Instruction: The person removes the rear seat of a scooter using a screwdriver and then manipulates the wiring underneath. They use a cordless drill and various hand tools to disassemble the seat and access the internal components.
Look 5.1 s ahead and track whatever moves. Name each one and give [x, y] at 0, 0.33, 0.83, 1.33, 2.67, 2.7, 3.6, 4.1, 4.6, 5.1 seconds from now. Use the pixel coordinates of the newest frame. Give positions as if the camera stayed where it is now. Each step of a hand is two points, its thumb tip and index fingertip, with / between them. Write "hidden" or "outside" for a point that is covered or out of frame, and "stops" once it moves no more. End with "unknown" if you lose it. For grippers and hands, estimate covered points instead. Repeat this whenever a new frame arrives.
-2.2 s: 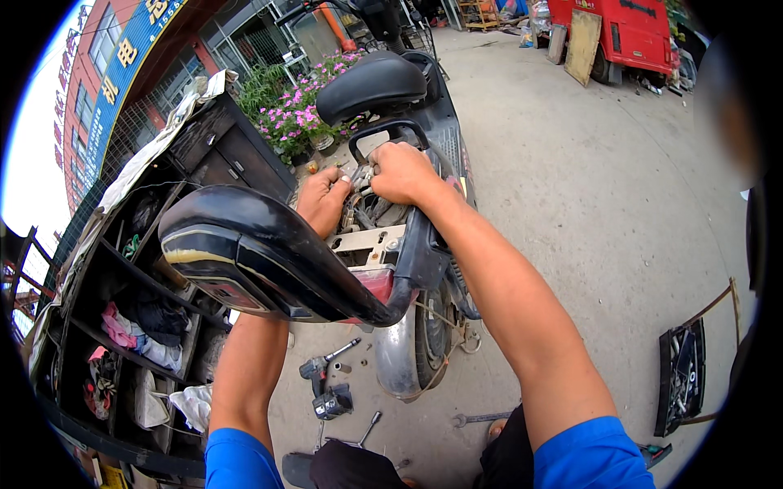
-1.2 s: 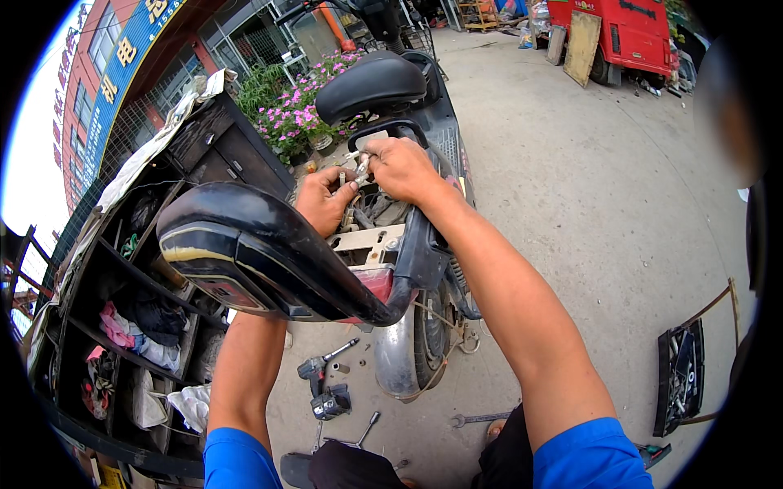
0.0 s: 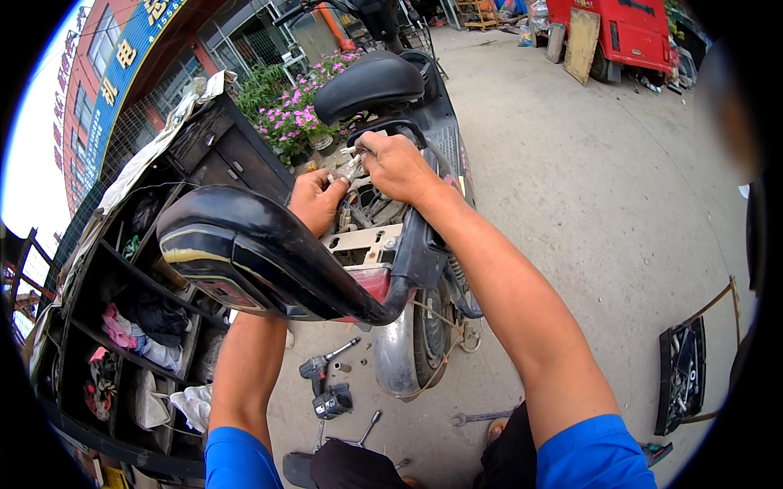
wiring harness with colored wires and plugs: [355, 160] [351, 171] [352, 173] [353, 172] [350, 173] stops
left hand: [345, 181]/[348, 186] [345, 181]/[348, 183] [350, 182]/[353, 184] [350, 184]/[353, 187] [343, 178]/[344, 173] [343, 178]/[344, 173] [343, 175]/[344, 166] [338, 172]/[341, 165] [338, 170]/[343, 167] [341, 170]/[347, 169]
right hand: [365, 156]/[360, 146] [357, 179]/[352, 169] [356, 181]/[359, 171] [356, 180]/[358, 168] [351, 175]/[357, 167] stops

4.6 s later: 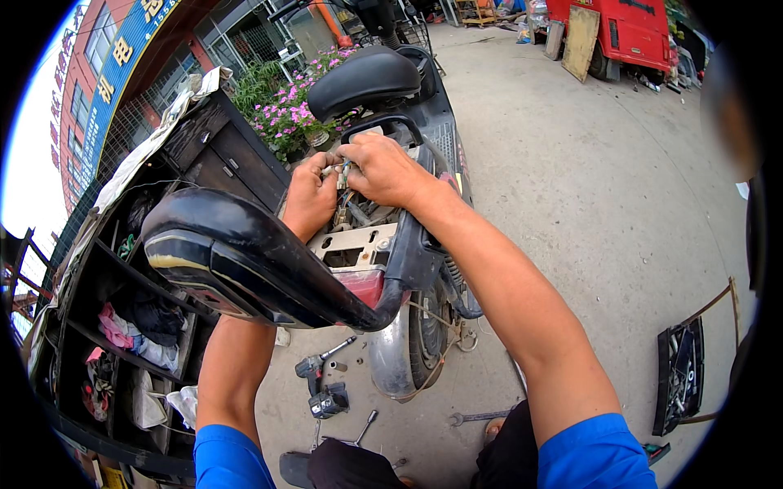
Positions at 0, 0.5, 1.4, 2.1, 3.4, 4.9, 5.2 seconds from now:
white plastic wire connector: [328, 171] [326, 171] [335, 164] [341, 165] hidden [338, 188] [333, 177]
wiring harness with colored wires and plugs: [343, 174] [341, 172] [349, 166] [353, 163] [367, 148] [381, 126] [379, 157]
left hand: [333, 167]/[338, 164] [337, 167]/[342, 166] [342, 171]/[347, 171] [347, 176]/[349, 182] [342, 181]/[335, 189] [360, 205]/[358, 197] [348, 189]/[348, 193]
right hand: [349, 168]/[350, 162] [347, 171]/[350, 161] [353, 164]/[350, 158] [356, 161]/[360, 162] [370, 145]/[379, 153] [384, 126]/[374, 127] [420, 139]/[418, 133]

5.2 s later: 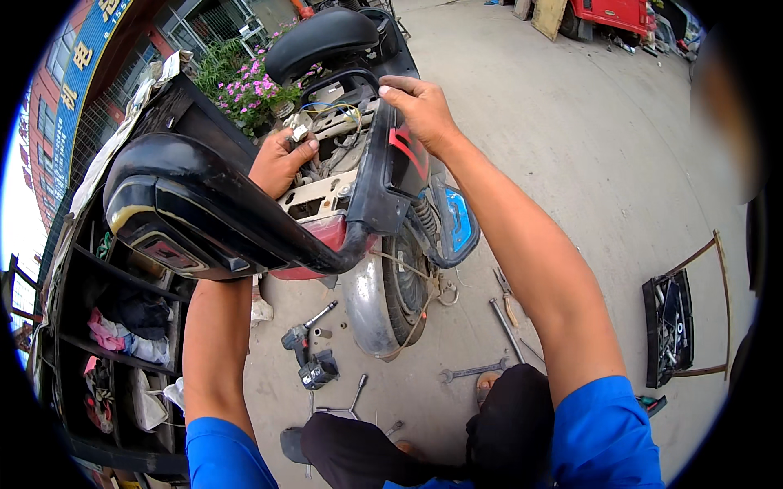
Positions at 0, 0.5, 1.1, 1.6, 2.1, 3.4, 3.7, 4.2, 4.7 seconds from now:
white plastic wire connector: [298, 133] [286, 136] [276, 139] [286, 141] [294, 144] [338, 143] [334, 146] hidden hidden
wiring harness with colored wires and plugs: [328, 110] [328, 110] [328, 110] [328, 110] [328, 110] [367, 116] [364, 119] [367, 121] [357, 124]
left hand: [314, 143]/[315, 148] [301, 147]/[312, 136] [296, 153]/[298, 106] [300, 154]/[315, 131] [304, 156]/[319, 141] [328, 163]/[365, 121] [323, 161]/[361, 127] [323, 163]/[354, 133] [321, 155]/[333, 142]
right hand: [385, 89]/[383, 84] [489, 215]/[485, 218] [442, 218]/[439, 225] [471, 252]/[477, 248] [446, 221]/[445, 217] [474, 227]/[478, 228] [455, 215]/[452, 215] [459, 214]/[461, 216] [479, 214]/[484, 220]

